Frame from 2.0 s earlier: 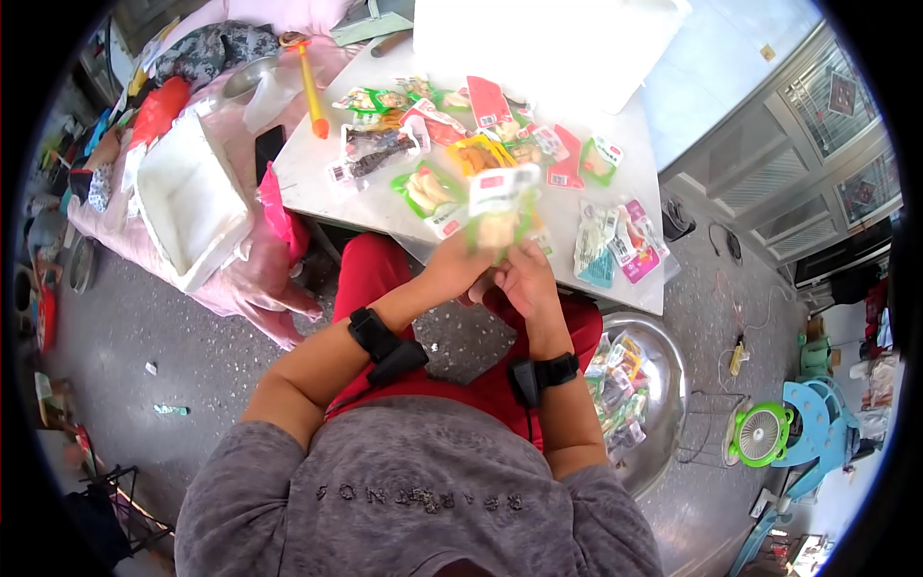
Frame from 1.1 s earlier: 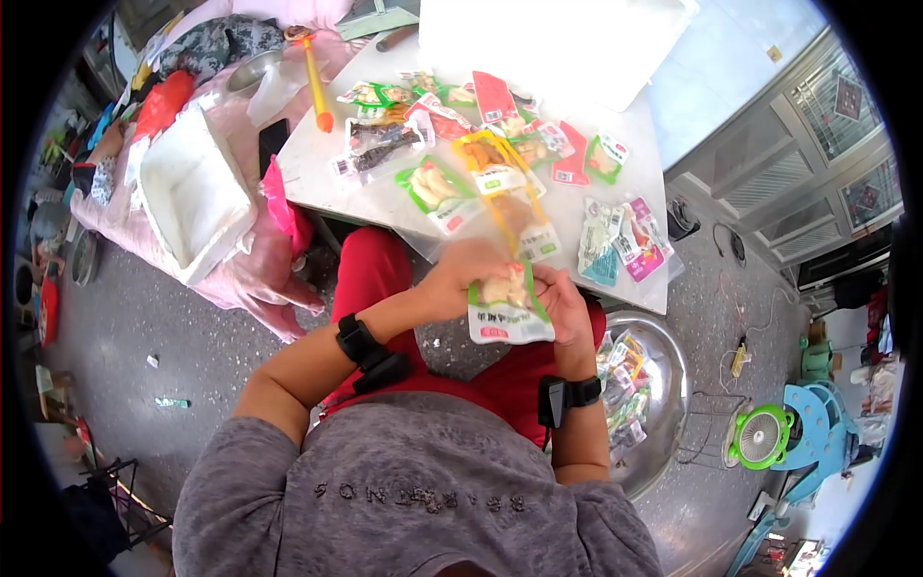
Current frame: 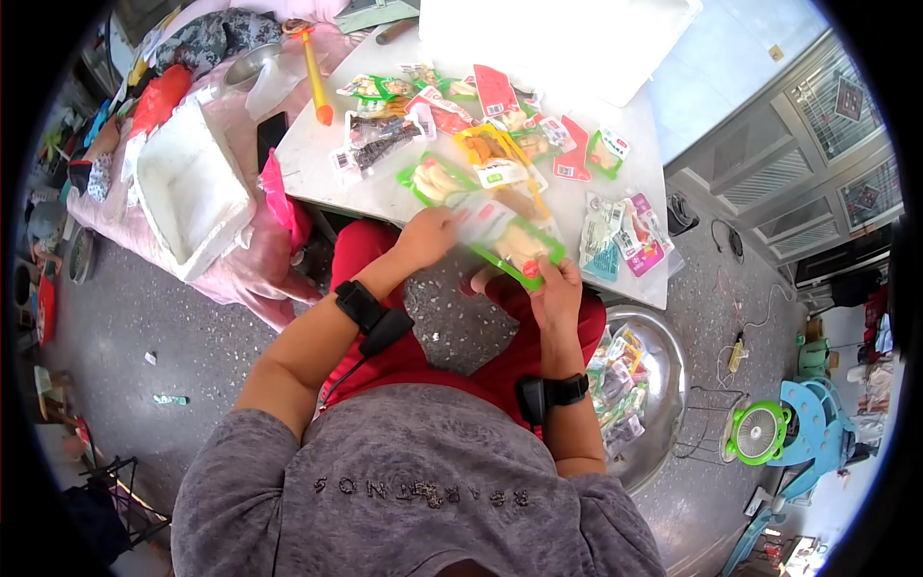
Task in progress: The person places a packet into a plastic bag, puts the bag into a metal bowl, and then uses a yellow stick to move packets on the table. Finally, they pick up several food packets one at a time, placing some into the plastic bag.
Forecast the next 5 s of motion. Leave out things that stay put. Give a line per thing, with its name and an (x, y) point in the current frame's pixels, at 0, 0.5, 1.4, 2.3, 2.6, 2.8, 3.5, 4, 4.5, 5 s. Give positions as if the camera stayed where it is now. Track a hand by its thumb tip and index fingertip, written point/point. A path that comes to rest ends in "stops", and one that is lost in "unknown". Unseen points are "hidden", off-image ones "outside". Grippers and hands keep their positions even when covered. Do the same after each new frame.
green and white snack packet: (509, 241) (469, 203) (432, 188) stops
green and white snack packet: hidden hidden hidden hidden hidden hidden (466, 162) (498, 259) (486, 315) (526, 271)
left hand: (455, 227)/(451, 230) (485, 242)/(478, 238) (463, 265)/(467, 217) (464, 98)/(467, 86) (466, 95)/(468, 90) (471, 91)/(472, 91) (437, 154)/(440, 161) (481, 249)/(488, 250) (496, 307)/(488, 299) (482, 228)/(475, 207)
right hand: (543, 258)/(543, 257) (492, 233)/(492, 234) (493, 224)/(488, 220) (502, 225)/(502, 219) (502, 226)/(502, 220) (503, 226)/(502, 221) (501, 225)/(501, 219) (491, 294)/(486, 279) (509, 311)/(503, 296) (556, 277)/(555, 263)

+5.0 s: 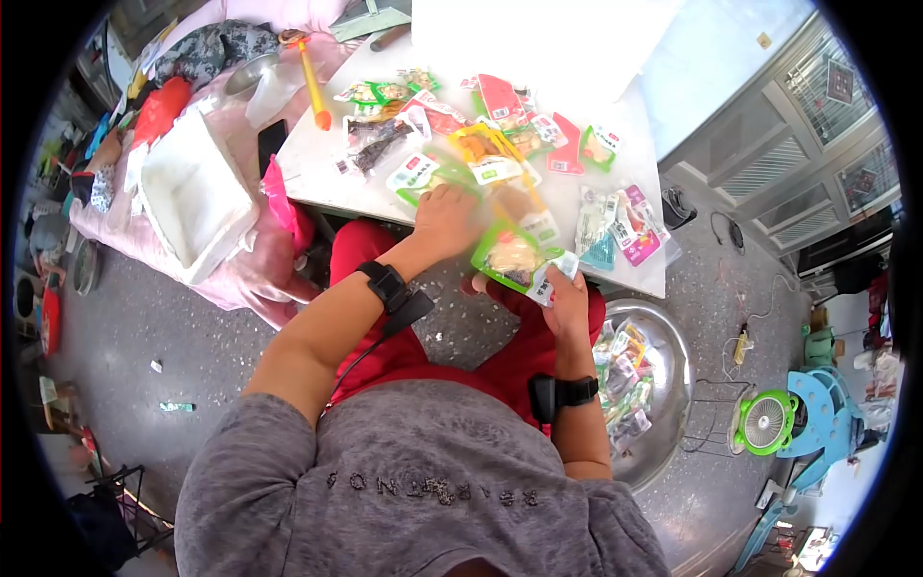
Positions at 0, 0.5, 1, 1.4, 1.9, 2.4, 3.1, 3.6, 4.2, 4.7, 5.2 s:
green and white snack packet: (431, 185) (428, 185) (427, 186) (427, 187) (428, 190) hidden hidden (459, 248) hidden hidden hidden
green and white snack packet: (522, 261) (518, 248) (498, 246) (485, 238) (463, 206) (443, 187) (450, 194) hidden hidden hidden hidden
clear plastic zip bag: (440, 195) (441, 200) (441, 202) (445, 202) (448, 199) (449, 194) (451, 202) (461, 236) (491, 330) (649, 364) (597, 415)
left hand: (478, 221)/(470, 202) (461, 240)/(453, 219) (451, 225)/(446, 223) (454, 228)/(450, 223) (466, 243)/(465, 234) (465, 252)/(468, 235) (431, 249)/(437, 239) (429, 183)/(434, 181) (485, 298)/(485, 298) (439, 284)/(441, 285) (441, 289)/(439, 293)
right hand: (551, 266)/(550, 252) (546, 256)/(542, 244) (529, 252)/(523, 241) (512, 245)/(507, 232) (471, 240)/(465, 237) (465, 230)/(461, 217) (502, 234)/(500, 232) (536, 220)/(532, 218) (524, 331)/(525, 328) (675, 381)/(674, 380) (628, 433)/(627, 436)

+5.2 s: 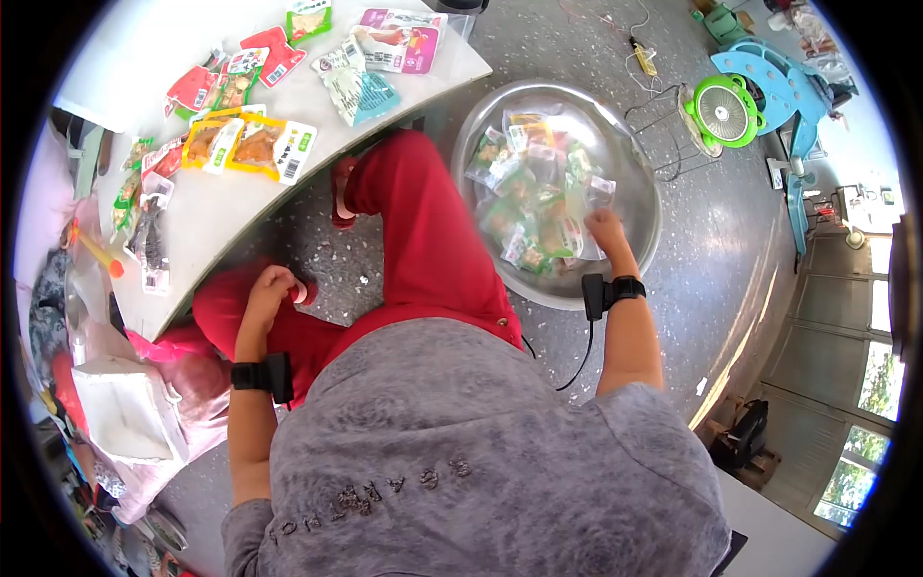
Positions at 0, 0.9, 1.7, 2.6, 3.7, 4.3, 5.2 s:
clear plastic zip bag: (541, 226) (518, 204) hidden hidden hidden hidden hidden
clear plastic zip bag: hidden hidden hidden hidden (169, 291) (178, 283) (164, 239)
left hand: (288, 274)/(291, 277) (285, 282)/(288, 283) (149, 342)/(149, 338) (141, 412)/(143, 413) (211, 284)/(210, 292) (218, 262)/(217, 264) (182, 267)/(181, 272)
right hand: (586, 219)/(589, 221) (517, 231)/(518, 230) (394, 193)/(391, 181) (383, 194)/(379, 185) (213, 261)/(217, 259) (210, 244)/(210, 249) (207, 221)/(211, 225)

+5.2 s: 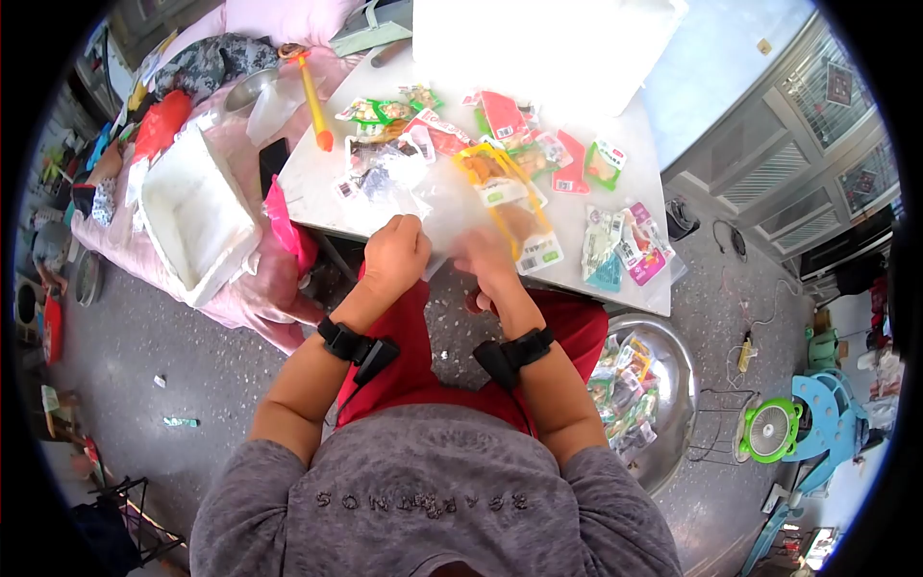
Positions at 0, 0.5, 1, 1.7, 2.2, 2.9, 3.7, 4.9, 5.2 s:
yellow snack packet: (490, 173) (488, 170) (510, 198) (513, 247) (492, 243) (431, 227) (414, 222) stops
left hand: (419, 233)/(414, 235) (443, 230)/(438, 231) (451, 232)/(447, 231) (462, 232)/(457, 233) (490, 237)/(485, 235) (484, 241)/(478, 239) (469, 240)/(467, 240) (465, 241)/(464, 238) (460, 236)/(457, 236)
right hand: (464, 231)/(460, 236) (499, 192)/(498, 195) (532, 206)/(533, 191) (540, 247)/(537, 231) (512, 254)/(508, 233) (474, 247)/(470, 250) (525, 235)/(550, 223) (544, 232)/(549, 225) (538, 240)/(544, 237)

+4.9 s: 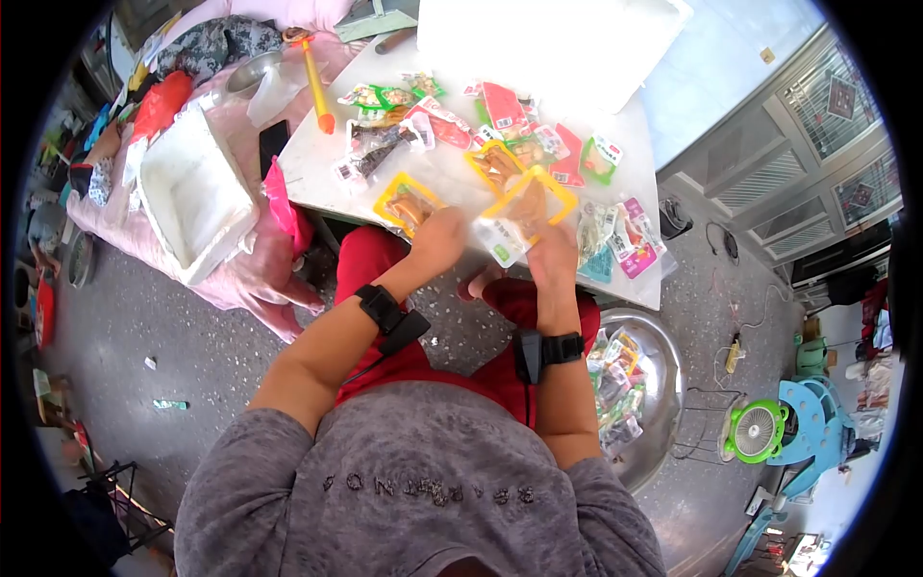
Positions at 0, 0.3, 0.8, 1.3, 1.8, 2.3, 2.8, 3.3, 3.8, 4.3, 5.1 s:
yellow snack packet: (524, 215) (520, 216) (493, 229) (474, 239) (473, 235) (448, 211) (437, 190) stops
yellow snack packet: (499, 167) (499, 167) (499, 167) (499, 167) (499, 167) (499, 167) (499, 167) (502, 170) (522, 187) (510, 240) (497, 249)
left hand: (461, 225)/(460, 223) (456, 221)/(454, 221) (468, 236)/(464, 236) (469, 243)/(468, 238) (450, 253)/(445, 253) (467, 250)/(462, 246) (461, 243)/(463, 234) (454, 244)/(452, 239) (455, 236)/(450, 235) (457, 224)/(466, 206) (448, 219)/(459, 206)
right hand: (539, 220)/(544, 214) (532, 228)/(538, 225) (499, 245)/(503, 238) (488, 253)/(484, 251) (503, 250)/(494, 250) (476, 256)/(467, 259) (467, 235)/(466, 233) (528, 195)/(535, 193) (549, 190)/(547, 182) (549, 252)/(540, 237) (537, 262)/(524, 245)

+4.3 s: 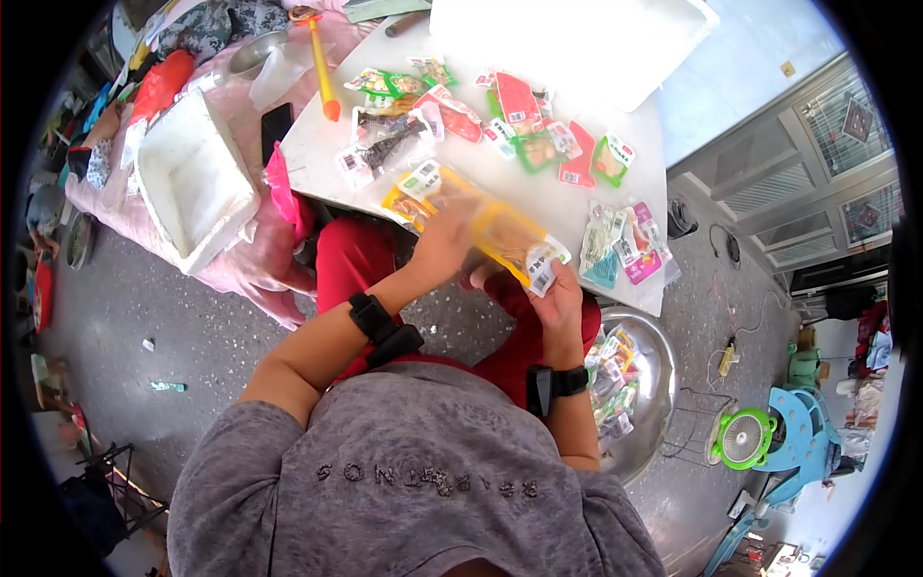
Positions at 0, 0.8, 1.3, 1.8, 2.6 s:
yellow snack packet: (519, 247) (506, 256) (508, 246) (470, 224) (434, 200)
left hand: (466, 227)/(475, 208) (456, 221)/(468, 208) (464, 230)/(475, 214) (474, 246)/(475, 239) (469, 252)/(473, 245)
right hand: (557, 259)/(548, 242) (543, 268)/(532, 249) (548, 256)/(539, 240) (493, 240)/(484, 232) (470, 229)/(460, 225)

